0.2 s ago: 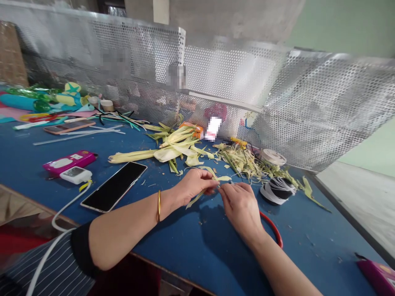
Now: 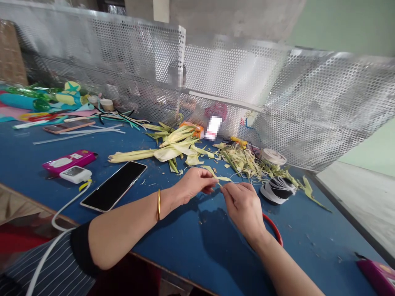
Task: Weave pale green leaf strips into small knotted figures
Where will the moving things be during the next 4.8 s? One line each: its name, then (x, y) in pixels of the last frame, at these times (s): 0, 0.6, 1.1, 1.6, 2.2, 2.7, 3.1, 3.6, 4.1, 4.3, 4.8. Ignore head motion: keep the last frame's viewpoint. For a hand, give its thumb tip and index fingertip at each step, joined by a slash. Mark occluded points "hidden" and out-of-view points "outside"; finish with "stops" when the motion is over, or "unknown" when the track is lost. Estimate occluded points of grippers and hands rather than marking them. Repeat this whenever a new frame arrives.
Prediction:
pale green knotted leaf strip: (217, 181) (218, 184) (219, 189) (221, 197) (223, 198) (216, 181) (219, 183) (217, 179) (220, 183) (221, 189) (223, 197)
left hand: (223, 181)/(216, 184) (224, 176)/(216, 186) (224, 190)/(215, 193) (232, 194)/(218, 202) (232, 196)/(222, 203) (219, 183)/(221, 182) (221, 187)/(220, 185) (219, 177)/(216, 179) (226, 183)/(218, 188) (233, 193)/(219, 197) (228, 201)/(219, 204)
right hand: (224, 187)/(225, 200) (224, 184)/(221, 183) (228, 186)/(221, 190) (223, 182)/(220, 192) (228, 180)/(226, 185) (215, 197)/(208, 196) (213, 200)/(210, 211) (224, 186)/(225, 193) (227, 179)/(221, 186) (226, 182)/(225, 187) (236, 176)/(235, 179)

